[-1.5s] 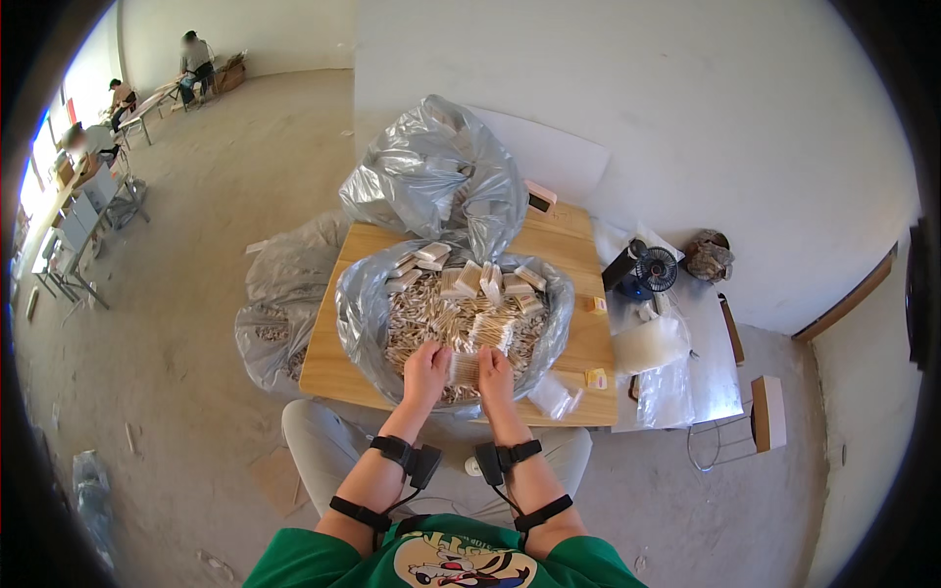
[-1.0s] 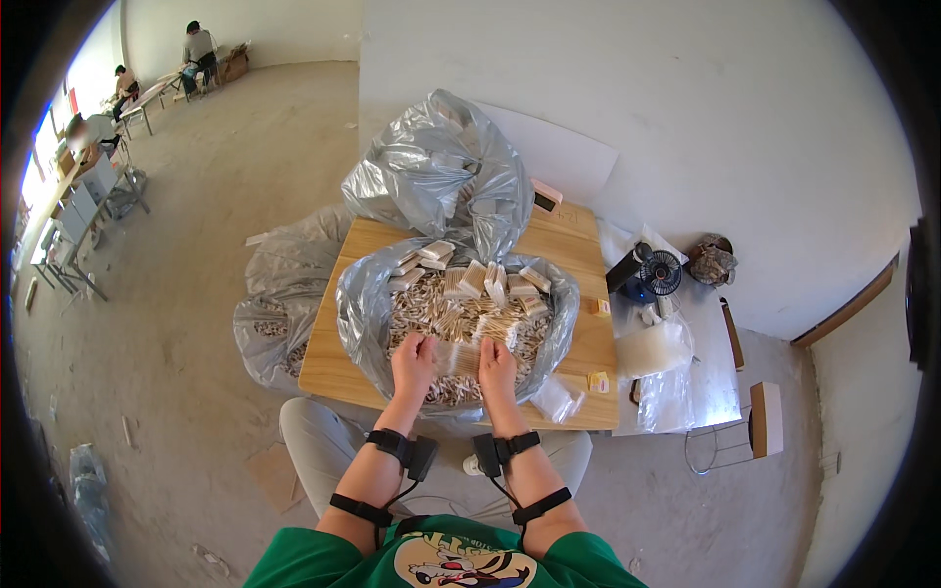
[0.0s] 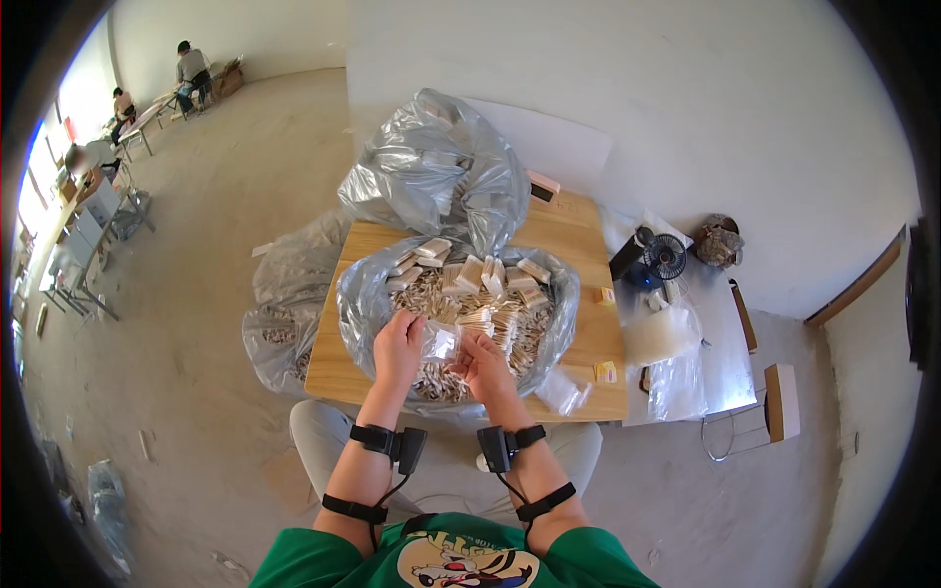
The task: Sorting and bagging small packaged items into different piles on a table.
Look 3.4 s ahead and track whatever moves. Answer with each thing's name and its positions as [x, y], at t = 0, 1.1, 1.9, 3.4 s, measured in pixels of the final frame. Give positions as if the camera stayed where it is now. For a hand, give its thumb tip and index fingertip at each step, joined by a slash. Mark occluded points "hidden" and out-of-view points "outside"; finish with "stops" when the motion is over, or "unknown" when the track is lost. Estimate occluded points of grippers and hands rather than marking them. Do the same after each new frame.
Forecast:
small clear cotton swab bag: [440, 341] [554, 399] [564, 383] [563, 394]
small yellow label card: [457, 350] [601, 368] stops
left hand: [421, 318]/[414, 325] [542, 374]/[539, 376] [541, 375]/[541, 369] [449, 352]/[449, 330]
right hand: [472, 336]/[462, 337] [602, 379]/[601, 370] [555, 387]/[563, 369] [471, 341]/[474, 315]

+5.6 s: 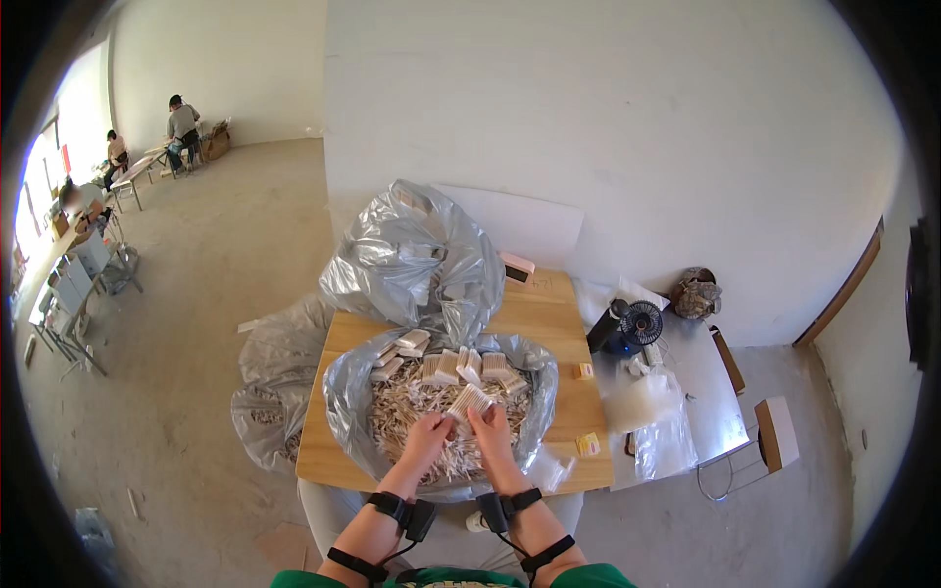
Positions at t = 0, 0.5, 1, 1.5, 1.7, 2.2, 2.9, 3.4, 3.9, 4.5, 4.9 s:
small clear cotton swab bag: [469, 404] [452, 429] [455, 427] [454, 425] [454, 425] [454, 429] [453, 430] [457, 423] [454, 413] stops
left hand: [448, 419]/[449, 429] [452, 424]/[445, 432] [456, 430]/[448, 431] [453, 433]/[449, 433] [454, 434]/[449, 434] [454, 435]/[446, 435] [453, 433]/[450, 432] [452, 428]/[445, 427] [442, 410]/[433, 404] [451, 410]/[445, 410] [438, 398]/[428, 399]
right hand: [470, 410]/[479, 401] [458, 429]/[457, 416] [458, 435]/[462, 422] [458, 437]/[464, 424] [459, 437]/[464, 425] [460, 436]/[464, 426] [458, 433]/[463, 427] [467, 420]/[472, 412] [474, 418]/[471, 412] [461, 405]/[461, 404] [472, 404]/[468, 413]

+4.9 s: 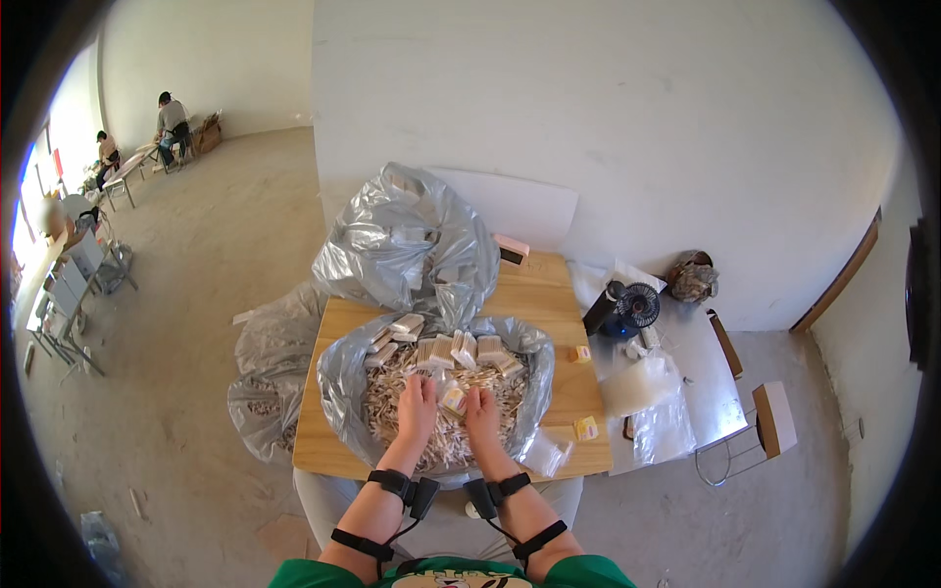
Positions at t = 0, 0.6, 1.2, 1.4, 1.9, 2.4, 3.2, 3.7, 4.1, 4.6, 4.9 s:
small clear cotton swab bag: [453, 398] [448, 398] [426, 392] [455, 395] [432, 404] [509, 442] [542, 446] [556, 451] [552, 452] [548, 453] [545, 454]
small clear cotton swab bag: [510, 367] [510, 367] [510, 367] [510, 367] [510, 367] [510, 367] [510, 367] [510, 367] [510, 367] [495, 374] [461, 398]
small yellow label card: [453, 397] [444, 399] [427, 392] [454, 401] [555, 407] [581, 421] stops
left hand: [435, 382]/[425, 383] [423, 380]/[414, 395] [408, 374]/[400, 386] [438, 374]/[423, 378] [404, 376]/[402, 392] [491, 413]/[488, 425] [468, 407]/[463, 410] [478, 413]/[477, 387] [462, 412]/[458, 387] [463, 413]/[460, 388] [459, 399]/[444, 388]
right hand: [470, 387]/[465, 396] [479, 381]/[480, 393] [475, 379]/[485, 374] [471, 388]/[456, 391] [557, 409]/[558, 404] [582, 423]/[591, 417] [536, 442]/[550, 428] [533, 443]/[540, 424] [508, 382]/[501, 370] [506, 371]/[508, 363] [477, 396]/[484, 389]

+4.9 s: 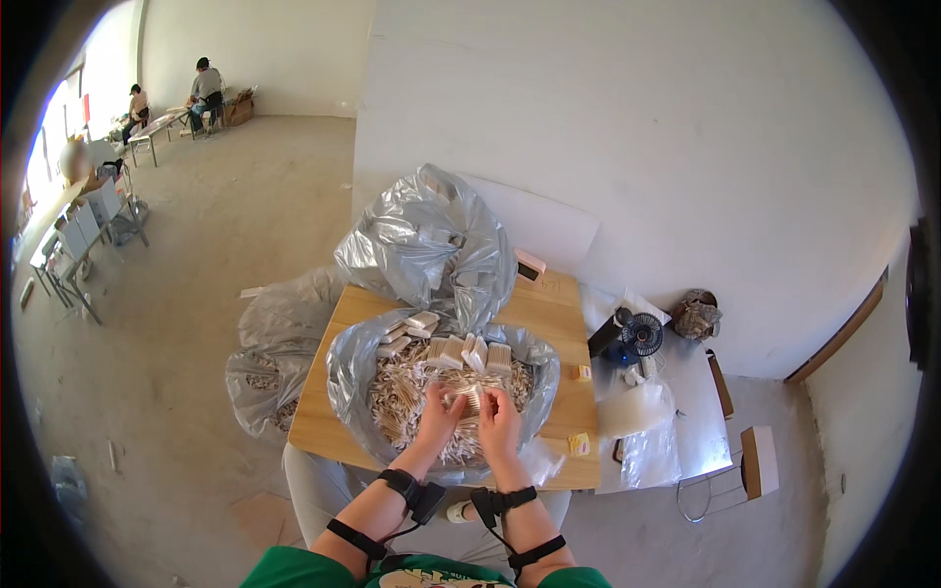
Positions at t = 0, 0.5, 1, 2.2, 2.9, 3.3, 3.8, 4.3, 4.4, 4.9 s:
small clear cotton swab bag: [466, 398] [467, 417] [459, 426] [458, 423] [457, 422] [460, 421] [462, 424] [466, 408] [468, 408] [460, 409]
left hand: [464, 400]/[450, 387] [464, 408]/[454, 408] [457, 412]/[459, 418] [457, 425]/[453, 426] [456, 427]/[448, 424] [455, 427]/[450, 425] [454, 426]/[447, 424] [439, 401]/[439, 406] [441, 397]/[441, 400] [447, 405]/[438, 408]
right hand: [482, 399]/[489, 393] [481, 410]/[484, 410] [468, 424]/[469, 418] [461, 429]/[469, 414] [460, 430]/[467, 417] [461, 428]/[468, 417] [469, 421]/[475, 414] [483, 416]/[486, 407] [485, 416]/[486, 409] [480, 410]/[480, 403]

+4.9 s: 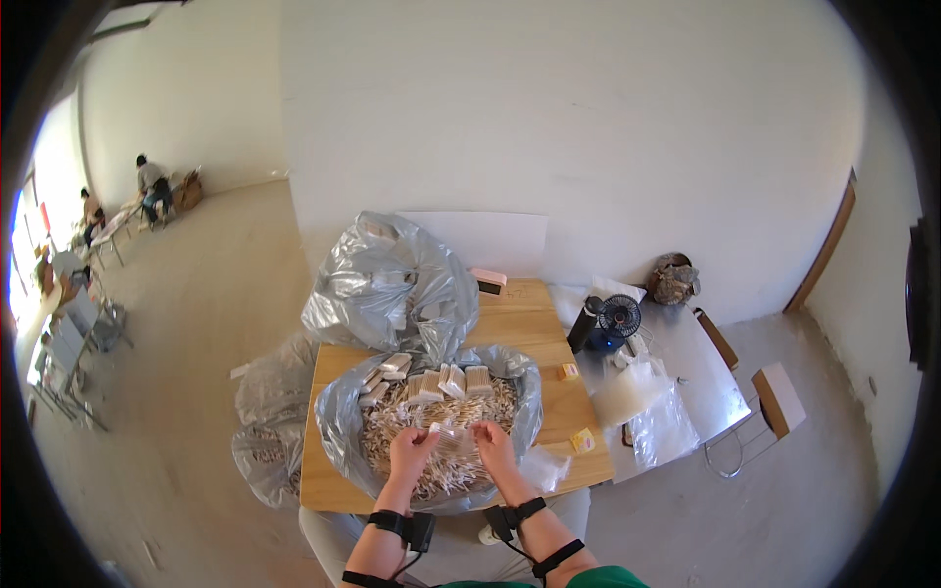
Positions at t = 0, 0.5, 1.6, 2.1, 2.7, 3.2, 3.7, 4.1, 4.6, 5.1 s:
small clear cotton swab bag: [453, 438] [437, 438] [436, 433] [432, 437] [435, 432] [406, 433] [495, 452] [546, 466] stops
small yellow label card: hidden hidden hidden hidden hidden [486, 433] [576, 440] stops
left hand: [438, 438]/[431, 442] [438, 438]/[428, 438] [424, 428]/[426, 428] [412, 426]/[409, 441] [406, 420]/[404, 432] [385, 430]/[387, 433] [472, 447]/[474, 443] [532, 455]/[537, 449] [474, 410]/[475, 398] [451, 390]/[433, 379]
right hand: [473, 434]/[471, 428] [443, 431]/[443, 429] [466, 418]/[456, 424] [462, 414]/[468, 426] [462, 419]/[457, 421] [503, 438]/[500, 432] [584, 441]/[584, 439] [570, 448]/[572, 442] [515, 469]/[526, 448] [518, 471]/[525, 451]

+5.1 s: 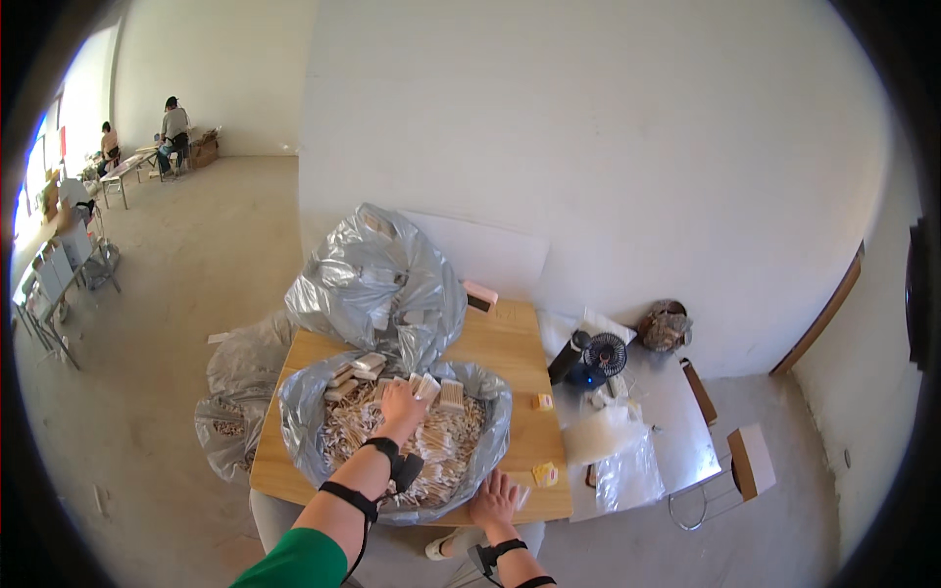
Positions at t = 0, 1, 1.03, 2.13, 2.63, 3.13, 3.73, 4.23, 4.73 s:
small clear cotton swab bag: [394, 391] [390, 451] [391, 452] [401, 459] [401, 451] [391, 444] [395, 441] [399, 450] [403, 455]
left hand: [424, 399]/[407, 385] [389, 449]/[391, 457] [390, 447]/[392, 455] [394, 461]/[385, 463] [400, 457]/[386, 451] [396, 449]/[386, 443] [384, 430]/[379, 429] [383, 432]/[375, 441] [389, 439]/[384, 444]
right hand: [477, 492]/[487, 474] [405, 452]/[410, 439] [397, 456]/[400, 443] [411, 459]/[420, 449] [419, 455]/[424, 449] [411, 443]/[412, 438] [411, 432]/[412, 432] [417, 437]/[414, 446] [422, 440]/[417, 450]

